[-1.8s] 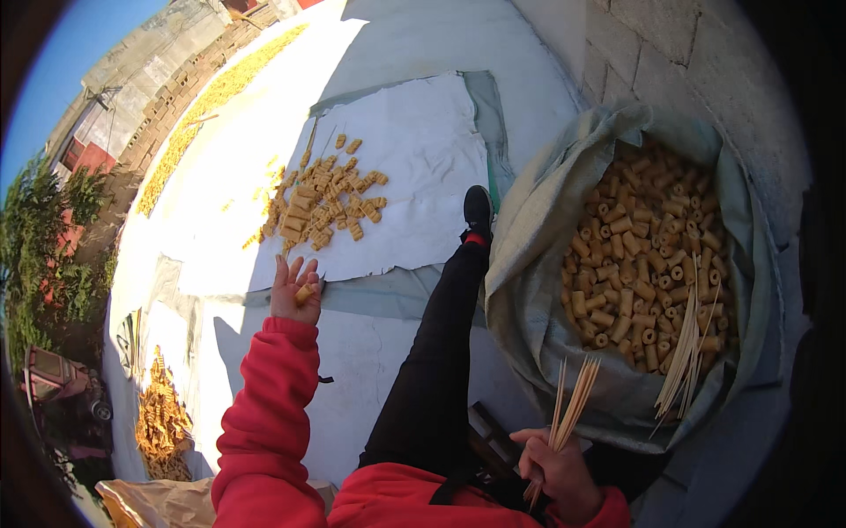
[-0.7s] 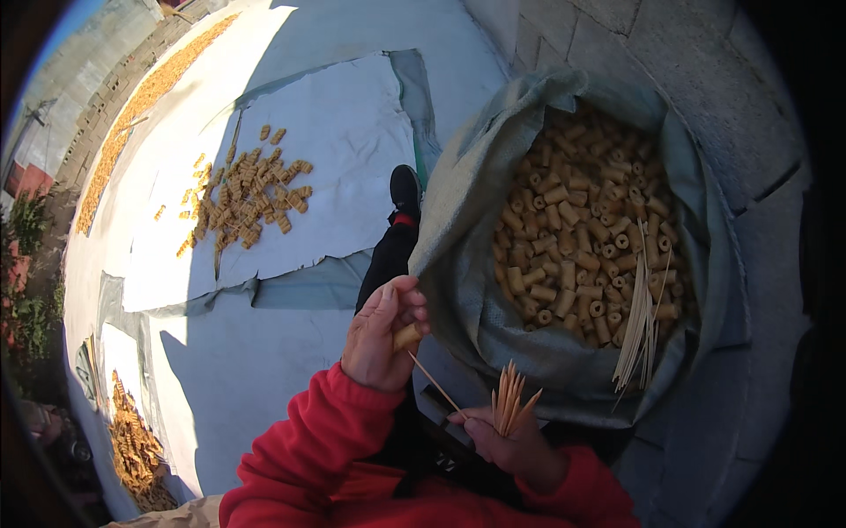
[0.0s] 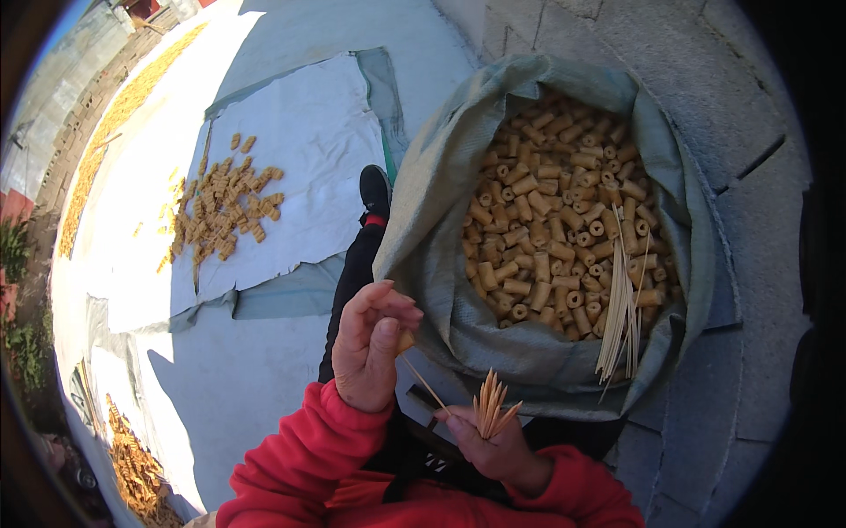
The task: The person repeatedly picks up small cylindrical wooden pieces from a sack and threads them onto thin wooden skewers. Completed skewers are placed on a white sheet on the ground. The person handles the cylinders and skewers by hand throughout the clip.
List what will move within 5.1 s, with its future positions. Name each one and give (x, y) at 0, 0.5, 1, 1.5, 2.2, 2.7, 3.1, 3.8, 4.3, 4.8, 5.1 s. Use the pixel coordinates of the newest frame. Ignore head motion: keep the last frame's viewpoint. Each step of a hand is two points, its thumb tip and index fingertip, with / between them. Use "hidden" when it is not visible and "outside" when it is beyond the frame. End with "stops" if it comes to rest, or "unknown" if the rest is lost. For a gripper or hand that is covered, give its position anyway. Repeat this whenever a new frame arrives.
bundle of wooden skewers: (492, 409) (504, 413) (554, 392) (564, 398) (562, 385) (564, 385) (546, 387) (538, 388) (529, 383) (532, 385) (525, 390)
single wooden skewer: (428, 389) (446, 378) (487, 347) (501, 347) (499, 342) (493, 345) (474, 353) (459, 362) (452, 364) (462, 360) (467, 361)
tan hollow cylinder: (403, 341) (428, 335) (498, 379) (505, 379) (502, 375) (502, 380) (490, 387) (478, 396) (472, 396) (478, 391) (478, 390)
tan hollow cylinder: hidden hidden hidden hidden hidden (482, 270) (458, 301) (469, 381) (462, 382) (470, 376) (472, 375)
tan hollow cylinder: hidden hidden hidden hidden hidden hidden (428, 290) (437, 314) (431, 312) (445, 315) (469, 358)
tan hollow cylinder: hidden hidden hidden hidden hidden (448, 304) (419, 327) (429, 344) (428, 336) stops
left hand: (381, 314)/(383, 281) (416, 339)/(430, 338) (489, 366)/(488, 374) (524, 320)/(545, 271) (510, 269)/(506, 256) (473, 262)/(490, 251) (455, 305)/(463, 291) (429, 287)/(457, 288) (416, 291)/(444, 261) (425, 304)/(449, 299) (459, 347)/(459, 363)
right hand: (454, 422)/(439, 415) (464, 418)/(450, 409) (497, 393)/(482, 396) (506, 396)/(488, 392) (504, 391)/(487, 388) (505, 395)/(488, 394) (494, 404)/(478, 398) (486, 407)/(480, 424) (481, 409)/(470, 420) (486, 404)/(473, 412) (485, 401)/(472, 406)

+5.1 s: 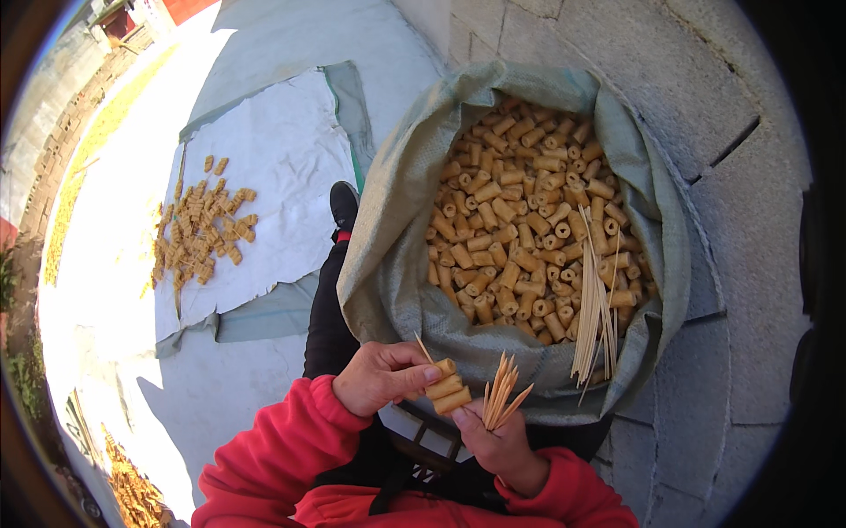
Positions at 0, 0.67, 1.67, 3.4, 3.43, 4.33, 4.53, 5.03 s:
bundle of wooden skewers: (500, 399) (473, 401) (494, 387) (567, 389) (568, 388) (518, 395) (513, 402) (542, 384)
single wooden skewer: (439, 374) (415, 382) (414, 388) (509, 341) (508, 340) (456, 356) (450, 362) (448, 376)
tan hollow cylinder: (452, 401) (436, 411) (439, 417) (508, 376) (507, 375) (469, 391) (466, 395) (469, 406)
tan hollow cylinder: (444, 387) (426, 398) (427, 403) (509, 357) (508, 357) (463, 376) (459, 380) (460, 392)
tan hollow cylinder: (439, 371) (416, 386) (416, 390) (511, 338) (510, 338) (457, 360) (451, 365) (450, 378)
tan hollow cylinder: (395, 351) (389, 341) (364, 334) (512, 318) (510, 318) (451, 343) (444, 348) (441, 362)
tan hollow cylinder: hidden hidden hidden hidden hidden (437, 300) (429, 311) (424, 339)
left hand: (427, 361)/(430, 376) (369, 312)/(385, 297) (338, 346)/(386, 322) (480, 314)/(492, 299) (481, 313)/(493, 298) (423, 299)/(428, 305) (420, 312)/(419, 316) (414, 347)/(418, 331)
right hand: (459, 412)/(448, 418) (444, 425)/(435, 420) (448, 422)/(437, 435) (508, 392)/(493, 394) (507, 391)/(493, 393) (475, 402)/(470, 423) (474, 404)/(472, 429) (476, 414)/(468, 425)

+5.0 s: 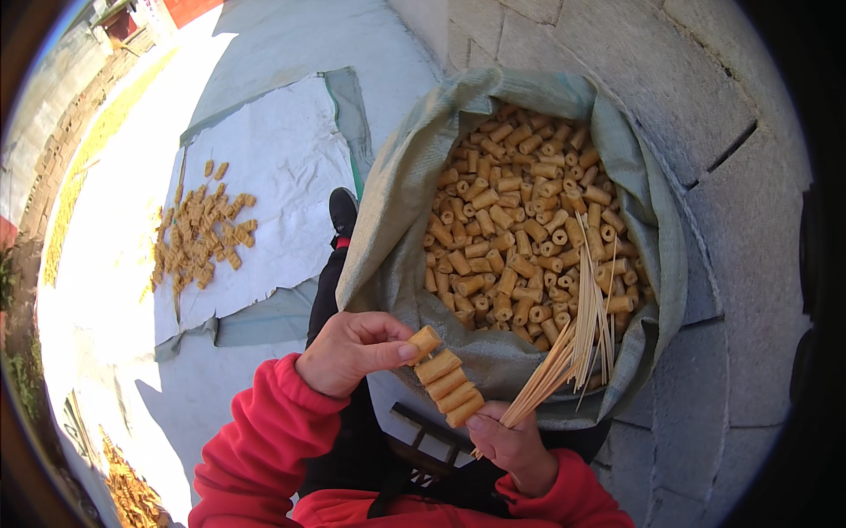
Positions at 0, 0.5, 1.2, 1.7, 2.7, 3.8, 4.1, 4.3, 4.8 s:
bundle of wooden skewers: (538, 388) (528, 392) (519, 401) (507, 386) (434, 401) (503, 415) (498, 416) (497, 412) (538, 387)
single wooden skewer: (444, 381) (434, 385) (425, 395) (424, 382) hidden hidden hidden hidden hidden
single wooden skewer: hidden hidden hidden hidden hidden (443, 361) (439, 364) (436, 360) (470, 345)
tan hollow cylinder: (465, 411) (455, 414) (447, 422) (436, 403) hidden hidden hidden hidden hidden
tan hollow cylinder: (456, 397) (445, 400) (436, 409) (428, 390) hidden hidden hidden hidden hidden
tan hollow cylinder: (447, 383) (435, 386) (425, 396) (419, 374) hidden hidden hidden hidden hidden
tan hollow cylinder: (438, 367) (425, 370) (415, 382) (411, 359) hidden hidden hidden hidden hidden
tan hollow cylinder: (420, 345) (394, 334) (394, 355) (401, 343) hidden hidden hidden hidden hidden
left hand: (410, 353)/(414, 337) (372, 350)/(408, 318) (387, 384)/(418, 347) (374, 345)/(414, 330) (405, 389)/(423, 387) (503, 334)/(514, 282) (494, 330)/(511, 279) (496, 303)/(503, 264) (440, 251)/(445, 234)
right hand: (473, 418)/(464, 429) (462, 426)/(453, 435) (455, 432)/(448, 443) (457, 415)/(440, 422) (425, 440)/(398, 446) (465, 426)/(443, 416) (459, 430)/(443, 416) (457, 426)/(441, 415) (480, 408)/(458, 404)

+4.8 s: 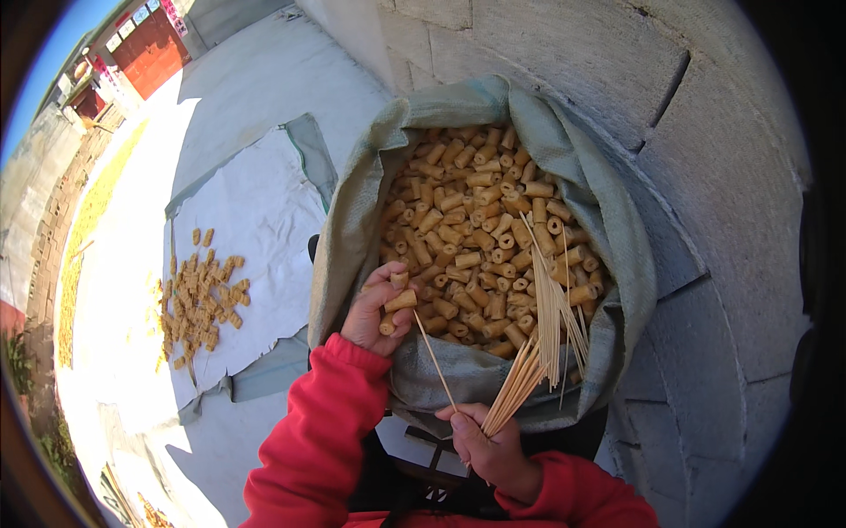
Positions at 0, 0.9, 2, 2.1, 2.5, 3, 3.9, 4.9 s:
bundle of wooden skewers: (513, 392) (503, 405) (488, 410) (490, 407) (494, 405) (486, 417) (466, 433) (467, 423)
single wooden skewer: (436, 363) (428, 391) (402, 393) (403, 391) (405, 396) (409, 394) (399, 402) (408, 396)
tan hollow cylinder: (400, 301) (396, 351) (427, 421) stops
tan hollow cylinder: hidden (362, 342) (362, 351) (364, 349) (364, 360) (374, 359) (414, 415) (418, 409)
tan hollow cylinder: hidden hidden (330, 376) (334, 379) (336, 380) (338, 381) (357, 370) (403, 395)
tan hollow cylinder: hidden hidden hidden hidden hidden hidden (323, 365) (364, 398)
tan hollow cylinder: (389, 323) (381, 380) (345, 405) (350, 406) (347, 403) (357, 412) (343, 403) (366, 433)
left hand: (395, 282)/(398, 265) (380, 334)/(387, 315) (350, 364)/(367, 378) (360, 369)/(374, 380) (383, 390)/(379, 386) (358, 367)/(380, 363) (342, 347)/(371, 353) (386, 382)/(396, 391)
right hand: (455, 420)/(436, 419) (451, 429)/(435, 423) (443, 436)/(428, 434) (443, 437)/(428, 435) (445, 438)/(429, 437) (444, 436)/(429, 431) (438, 447)/(431, 445) (439, 439)/(432, 438)

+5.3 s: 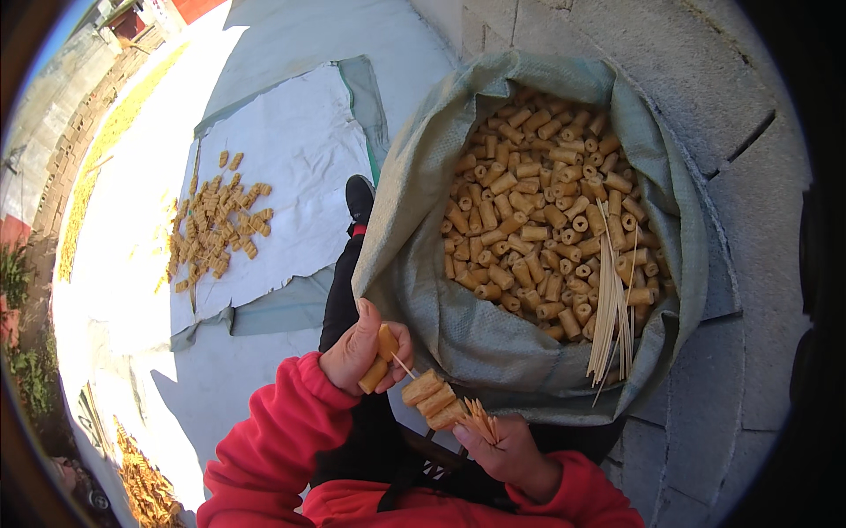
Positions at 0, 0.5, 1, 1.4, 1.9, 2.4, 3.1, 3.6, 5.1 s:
bundle of wooden skewers: (481, 424) (476, 408) (504, 396) (491, 416) (479, 419) (515, 393) (506, 405) (504, 425) (476, 379)
single wooden skewer: (420, 385) (433, 383) (446, 373) (415, 401) (413, 408) (422, 392) (425, 378) (435, 388) hidden
tan hollow cylinder: (448, 414) (450, 407) (462, 397) (441, 425) (439, 429) (451, 418) (443, 407) (451, 415) hidden
tan hollow cylinder: (436, 401) (440, 392) (454, 382) (429, 412) (425, 416) (438, 404) (435, 389) (443, 401) hidden
tan hollow cylinder: (423, 388) (429, 379) (443, 368) (414, 401) (409, 406) (423, 391) (422, 375) (434, 386) hidden
tan hollow cylinder: (387, 342) (407, 345) (431, 352) (400, 389) (394, 395) (410, 378) (412, 357) (424, 370) hidden
tan hollow cylinder: (373, 376) (376, 387) (379, 398) (372, 363) (378, 361) (386, 358) (400, 339) (414, 354) hidden
left hand: (356, 296)/(399, 364) (424, 340)/(414, 357) (423, 349)/(432, 357) (357, 294)/(401, 299) (388, 323)/(413, 305) (355, 325)/(413, 298) (358, 325)/(422, 337) (364, 341)/(438, 344) (459, 356)/(468, 356)
right hand: (459, 435)/(453, 429) (461, 425)/(453, 420) (472, 416)/(460, 413) (457, 440)/(444, 435) (455, 441)/(443, 435) (462, 433)/(447, 437) (457, 427)/(441, 429) (460, 428)/(450, 435) (459, 409)/(416, 415)

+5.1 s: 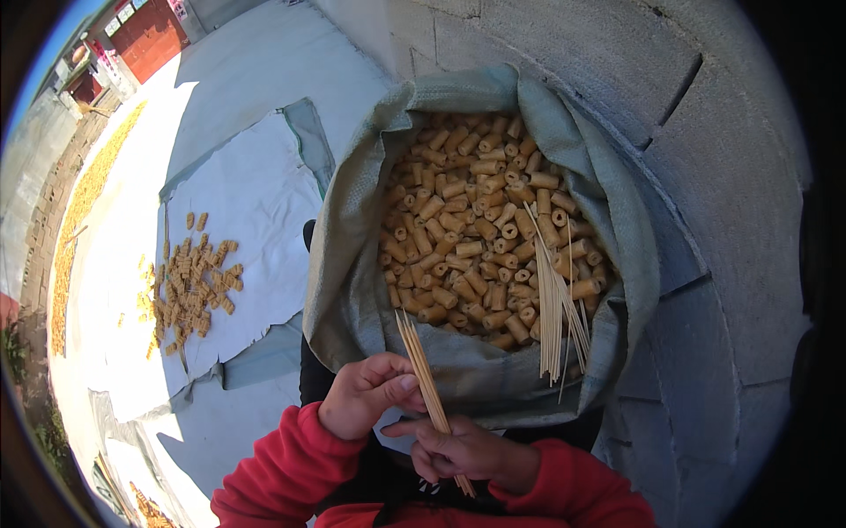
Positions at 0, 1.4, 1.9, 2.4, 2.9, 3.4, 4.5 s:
bundle of wooden skewers: (431, 396) (508, 386) (510, 372) (503, 386) (498, 405) (479, 421) (498, 407)
single wooden skewer: hidden (429, 347) (442, 337) (422, 357) (432, 372) (396, 378) (414, 369)
tan hollow cylinder: hidden hidden (404, 280) (386, 299) (410, 328) (427, 412) (436, 403)
tan hollow cylinder: hidden hidden hidden hidden (378, 340) (355, 331) (423, 387)
tan hollow cylinder: hidden hidden hidden (370, 338) (399, 368) hidden (384, 372)
left hand: (408, 377)/(419, 375) (430, 269)/(433, 266) (401, 262)/(409, 257) (362, 291)/(382, 279) (402, 327)/(407, 307) (332, 295)/(350, 295) (365, 337)/(413, 355)
right hand: (419, 426)/(385, 436) (453, 409)/(427, 408) (466, 393)/(444, 388) (453, 409)/(438, 401) (454, 409)/(442, 400) (442, 429)/(431, 423) (443, 421)/(437, 423)

